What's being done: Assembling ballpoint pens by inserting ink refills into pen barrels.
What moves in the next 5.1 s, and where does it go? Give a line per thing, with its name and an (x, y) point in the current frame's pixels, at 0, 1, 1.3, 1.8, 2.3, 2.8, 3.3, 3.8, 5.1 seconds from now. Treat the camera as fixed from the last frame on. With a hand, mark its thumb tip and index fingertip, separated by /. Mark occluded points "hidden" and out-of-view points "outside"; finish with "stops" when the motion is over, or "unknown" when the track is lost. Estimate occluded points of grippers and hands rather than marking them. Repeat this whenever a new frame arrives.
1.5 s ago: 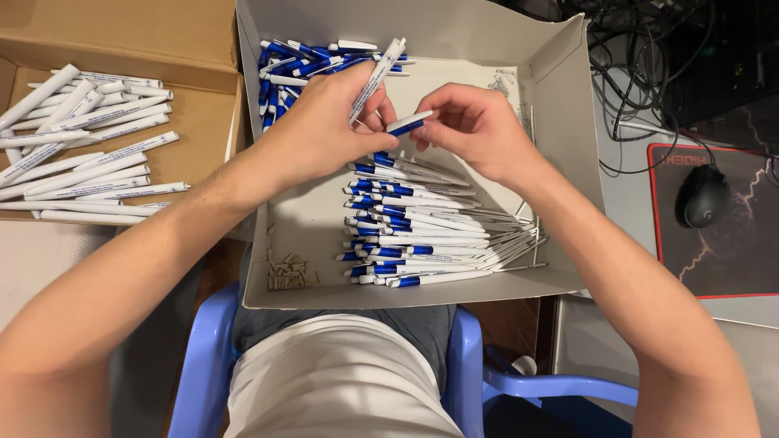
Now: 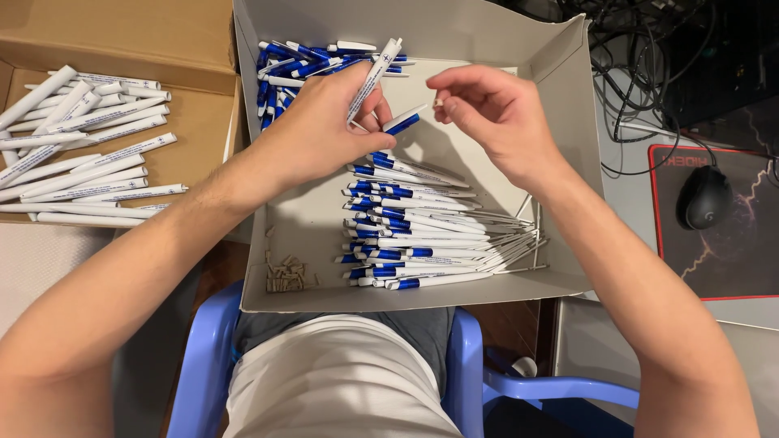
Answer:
white printed pen barrel: (375, 78) (378, 83) (378, 84) (379, 86) (378, 83) (381, 82) (383, 91) (401, 116) (451, 118)
blue pen top with white clip: (403, 122) (406, 125) (407, 126) (406, 126) (406, 122) (405, 117) (401, 126) (407, 152) (390, 119)
left hand: (391, 140)/(367, 125) (395, 146)/(369, 130) (397, 145)/(370, 131) (399, 149)/(380, 131) (398, 144)/(368, 128) (399, 138)/(367, 123) (380, 142)/(367, 137) (385, 160)/(389, 145) (376, 128)/(389, 119)
right hand: (444, 101)/(431, 88) (427, 122)/(430, 111) (421, 132)/(421, 111) (422, 126)/(419, 117) (419, 136)/(418, 121) (408, 142)/(410, 144) (449, 143)/(443, 143) (421, 130)/(408, 111) (430, 121)/(417, 111)

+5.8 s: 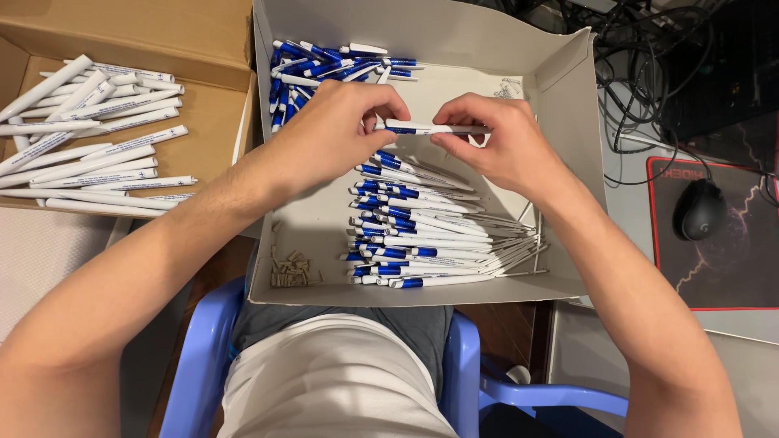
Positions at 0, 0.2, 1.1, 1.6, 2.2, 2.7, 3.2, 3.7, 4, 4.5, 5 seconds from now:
white printed pen barrel: (453, 129) (453, 131) (448, 131) (450, 131) (448, 132) (448, 131) (448, 127) (450, 116) stops
blue pen top with white clip: (399, 128) (398, 129) (393, 127) (395, 129) (394, 127) (393, 126) (394, 121) (386, 111) (383, 104) stops
left hand: (393, 133)/(404, 133) (392, 135)/(403, 134) (390, 131)/(401, 131) (395, 134)/(404, 133) (396, 133)/(401, 132) (395, 133)/(404, 130) (395, 128)/(403, 123) (385, 118)/(395, 113) (383, 111)/(393, 105) stops
right hand: (433, 139)/(439, 128) (437, 138)/(438, 131) (437, 132)/(441, 133) (438, 136)/(442, 132) (439, 135)/(441, 137) (437, 137)/(443, 133) (437, 137)/(443, 134) (446, 122)/(453, 117) (445, 125)/(444, 108) (449, 122)/(453, 107) (452, 118)/(458, 113)

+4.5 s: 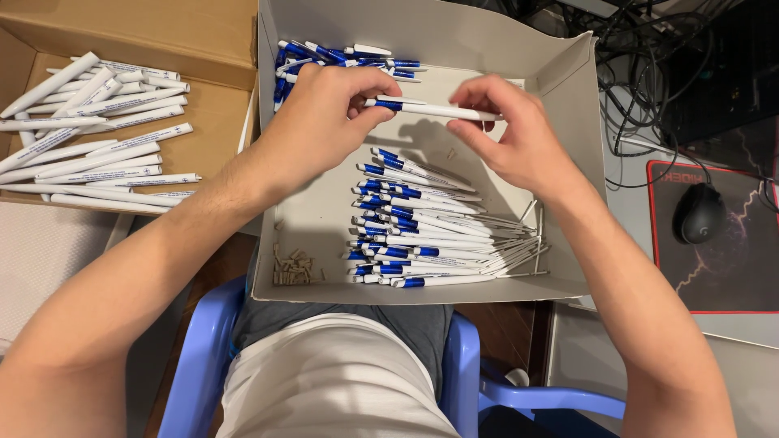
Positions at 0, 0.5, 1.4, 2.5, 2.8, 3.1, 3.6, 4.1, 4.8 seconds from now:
white printed pen barrel: (450, 112) (452, 112) (437, 117) (436, 123) (444, 117) (450, 121) (452, 120) (456, 116) (457, 136)
blue pen top with white clip: (388, 105) (388, 103) (401, 81) (417, 58) (420, 56) (417, 70) (400, 102) (403, 112) (417, 147)
left hand: (386, 110)/(400, 105) (389, 109)/(402, 104) (396, 85)/(414, 68) (424, 82)/(429, 24) (425, 86)/(432, 36) (411, 75)/(427, 53) (397, 83)/(379, 128) (396, 109)/(399, 123) (410, 160)/(438, 152)
right hand: (451, 122)/(455, 107) (454, 119)/(460, 113) (446, 131)/(442, 148) (432, 135)/(423, 158) (445, 128)/(428, 141) (451, 130)/(443, 150) (453, 129)/(445, 132) (456, 122)/(449, 119) (452, 141)/(441, 137)

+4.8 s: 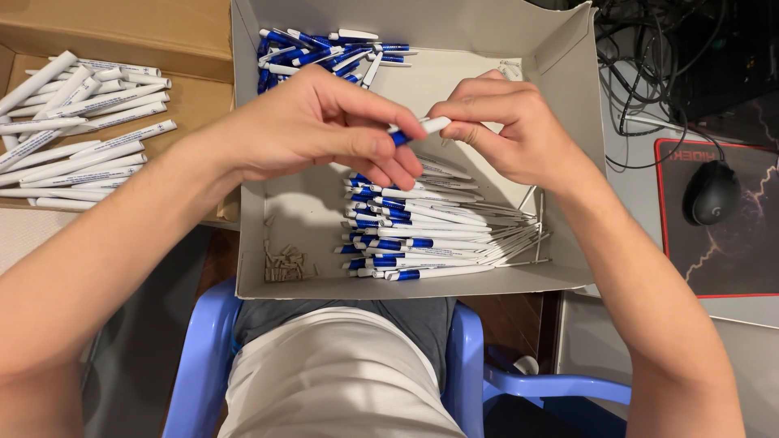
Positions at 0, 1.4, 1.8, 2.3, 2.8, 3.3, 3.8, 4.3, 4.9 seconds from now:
white printed pen barrel: (444, 122) (443, 96) (437, 92) (441, 91) (440, 91) (442, 91) (439, 94) (447, 93) (431, 107)
blue pen top with white clip: (403, 135) (374, 90) (371, 92) (377, 92) (375, 94) (381, 92) (374, 97) (388, 91) (366, 59)
left hand: (392, 150)/(423, 140) (375, 134)/(398, 84) (376, 92)/(378, 119) (379, 105)/(383, 98) (373, 84)/(360, 127) (380, 94)/(376, 77) (373, 80)/(366, 131) (380, 94)/(387, 108) (372, 83)/(379, 31)
right hand: (441, 128)/(430, 124) (449, 106)/(434, 86) (447, 97)/(440, 86) (451, 93)/(447, 81) (459, 81)/(447, 79) (457, 85)/(450, 77) (459, 82)/(449, 79) (462, 98)/(447, 85) (450, 117)/(444, 115)

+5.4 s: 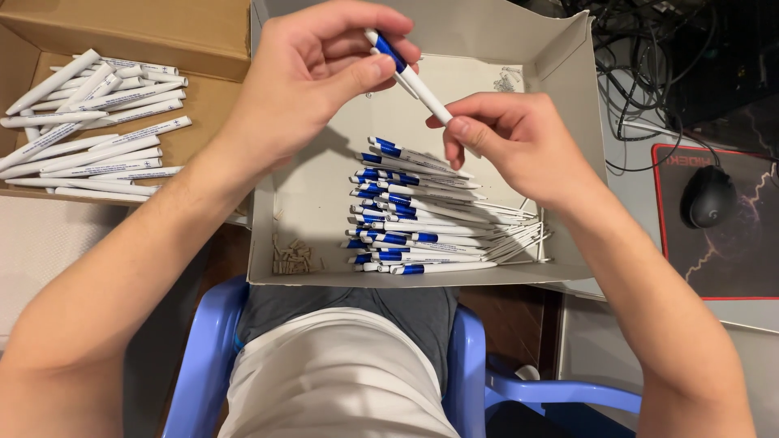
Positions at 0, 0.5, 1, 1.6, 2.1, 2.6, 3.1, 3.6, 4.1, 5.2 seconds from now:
white printed pen barrel: (438, 109) (430, 115) (442, 99) (436, 103) (434, 116) (440, 122) (480, 119) (459, 123) (424, 104) (411, 121)
blue pen top with white clip: (388, 52) (391, 38) (392, 32) (393, 34) (401, 47) (437, 83) (511, 68) (497, 57) (491, 103) hidden
left hand: (393, 68)/(405, 30) (392, 46)/(413, 17) (395, 35)/(416, 35) (395, 32)/(416, 39) (398, 38)/(423, 25) (432, 81)/(463, 23) (381, 50)/(394, 36) (436, 126)/(428, 81) (409, 108)/(417, 100) (403, 125)/(389, 141)
right hand: (450, 122)/(431, 129) (441, 129)/(438, 124) (459, 111)/(435, 95) (450, 116)/(420, 129) (440, 135)/(421, 139) (431, 154)/(415, 121) (521, 41)/(465, 110) (519, 28)/(471, 101) (526, 37)/(460, 95) unknown

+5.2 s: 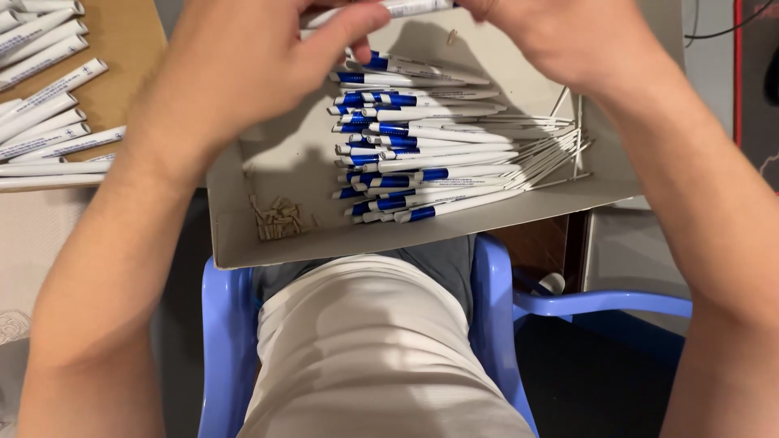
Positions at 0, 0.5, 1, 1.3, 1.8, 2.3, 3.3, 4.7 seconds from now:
white printed pen barrel: (383, 12) (397, 3) (380, 12) (373, 18) (380, 30) (378, 12) outside hidden
blue pen top with white clip: hidden hidden (462, 1) outside (463, 19) outside (451, 8) (449, 33)
left hand: (372, 20)/(358, 50) outside/(359, 58) (367, 17)/(366, 30) (366, 23)/(365, 44) (376, 37)/(368, 52) (368, 16)/(368, 43) outside unknown

